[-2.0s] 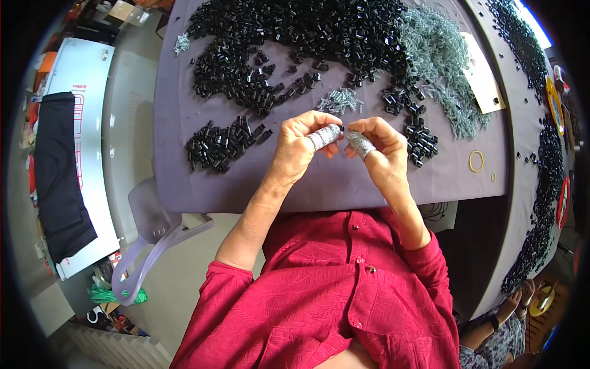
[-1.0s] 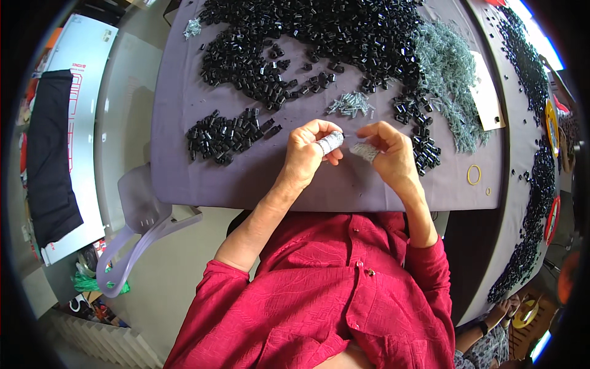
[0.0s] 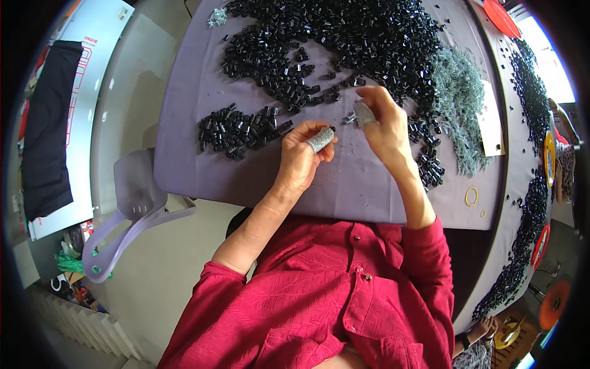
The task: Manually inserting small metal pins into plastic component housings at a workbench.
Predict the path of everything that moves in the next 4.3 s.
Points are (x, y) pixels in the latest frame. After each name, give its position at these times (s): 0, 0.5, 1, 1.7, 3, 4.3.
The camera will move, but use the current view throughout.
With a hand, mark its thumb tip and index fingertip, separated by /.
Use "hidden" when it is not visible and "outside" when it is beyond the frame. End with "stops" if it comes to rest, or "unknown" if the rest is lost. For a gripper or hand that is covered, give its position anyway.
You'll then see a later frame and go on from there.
black plastic housing: (333, 128) (355, 136) hidden hidden hidden hidden
black plastic housing: hidden (362, 134) (362, 148) hidden hidden hidden
left hand: (324, 132)/(329, 125) (346, 137)/(352, 132) (352, 147)/(359, 146) (359, 159)/(358, 162) (290, 130)/(288, 130) (289, 86)/(289, 84)
right hand: (363, 115)/(359, 96) (363, 140)/(362, 130) (368, 161)/(365, 146) (372, 175)/(367, 158) (400, 147)/(395, 136) (386, 148)/(392, 135)

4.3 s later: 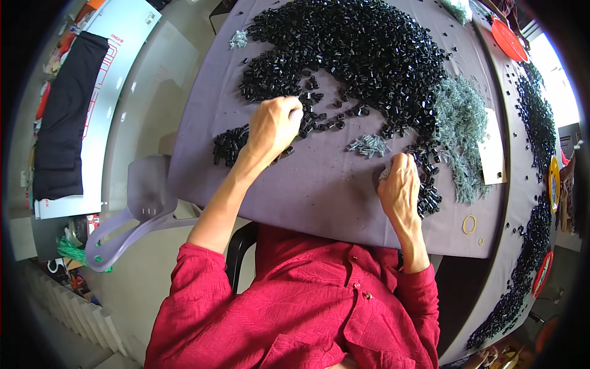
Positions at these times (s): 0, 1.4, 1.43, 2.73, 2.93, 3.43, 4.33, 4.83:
black plastic housing: hidden (361, 173) (362, 176) (333, 163) (333, 162) (341, 166) (340, 167) hidden
left hand: (301, 112)/(301, 110) (356, 174)/(358, 171) (357, 176)/(359, 173) (330, 166)/(332, 164) (330, 165)/(333, 163) (335, 167)/(341, 165) (334, 167)/(342, 167) (362, 182)/(359, 182)
right hand: (388, 176)/(394, 163) (373, 182)/(378, 173) (373, 181)/(377, 172) (351, 130)/(344, 124) (349, 127)/(345, 120) (361, 177)/(351, 157) (356, 181)/(343, 163) (366, 196)/(366, 172)

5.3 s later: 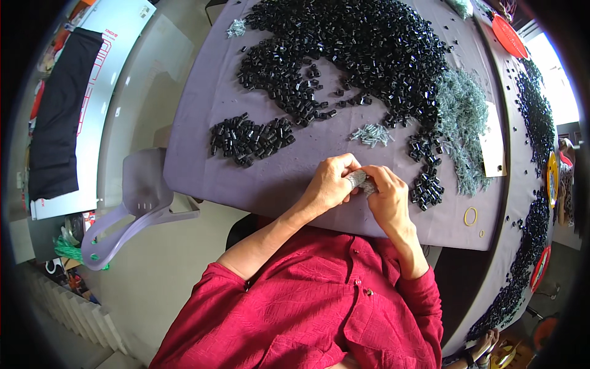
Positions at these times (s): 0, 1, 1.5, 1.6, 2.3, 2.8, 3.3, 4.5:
left hand: (359, 175)/(359, 176) (357, 179)/(358, 175) (306, 117)/(307, 107) (312, 95)/(313, 87) (323, 91)/(323, 87) (359, 164)/(365, 161) (359, 169)/(364, 167) (362, 172)/(366, 171)
right hand: (372, 187)/(366, 171) (385, 173)/(381, 161) (399, 154)/(401, 140) (398, 154)/(402, 143) (387, 178)/(387, 166) (377, 178)/(372, 165) (376, 184)/(372, 170) (421, 166)/(414, 153)

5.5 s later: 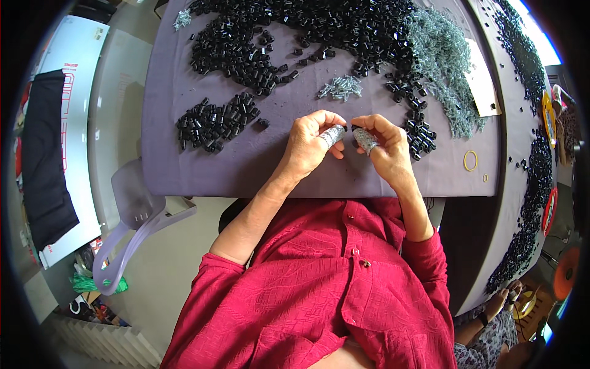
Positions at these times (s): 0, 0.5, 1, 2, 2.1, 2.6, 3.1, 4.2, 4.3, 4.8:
left hand: (338, 129)/(344, 125) (341, 132)/(345, 128) (338, 129)/(344, 124) (341, 132)/(347, 122) (338, 128)/(343, 120) (341, 136)/(340, 136) (343, 134)/(342, 136) (277, 117)/(270, 120) (275, 117)/(268, 119) (273, 119)/(259, 106)
right hand: (362, 140)/(353, 123) (363, 145)/(349, 128) (359, 139)/(352, 121) (352, 149)/(351, 121) (353, 149)/(350, 122) (359, 146)/(351, 132) (357, 139)/(352, 133) (370, 105)/(367, 97) (369, 104)/(366, 95) (372, 108)/(369, 96)

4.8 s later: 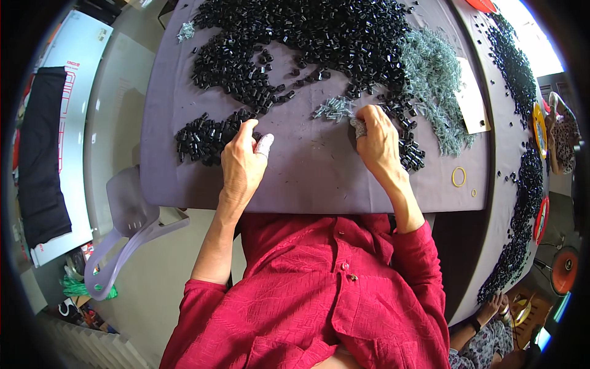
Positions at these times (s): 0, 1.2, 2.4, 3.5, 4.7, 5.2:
left hand: (269, 137)/(256, 123) (372, 110)/(378, 110) (308, 84)/(307, 82) (301, 59)/(303, 53) (263, 50)/(265, 44) (250, 48)/(255, 41)
right hand: (364, 129)/(362, 116) (360, 166)/(358, 149) (366, 164)/(361, 148) stops

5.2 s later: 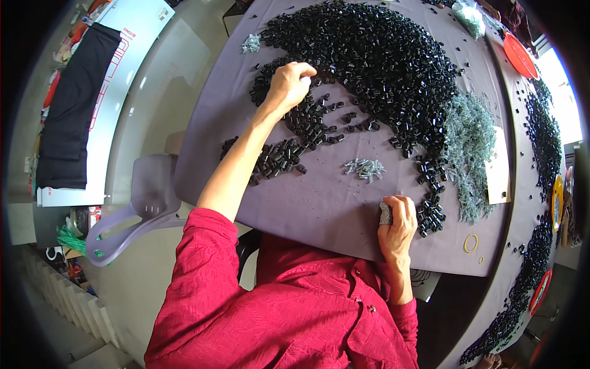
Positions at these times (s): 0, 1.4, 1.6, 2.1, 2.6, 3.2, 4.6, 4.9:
small metal pin: hidden hidden hidden hidden hidden hidden (385, 207) (370, 207)
left hand: (310, 80)/(315, 73) (326, 91)/(325, 84) (337, 88)/(336, 82) (336, 96)/(339, 92) (312, 83)/(318, 77) (306, 86)/(309, 80) (356, 196)/(361, 192) (361, 202)/(368, 198)
right hand: (389, 218)/(389, 201) (388, 217)/(387, 201) (389, 219)/(387, 201) (388, 218)/(388, 200) (388, 217)/(388, 200) (390, 218)/(389, 200) (391, 218)/(393, 208) (377, 214)/(381, 205)

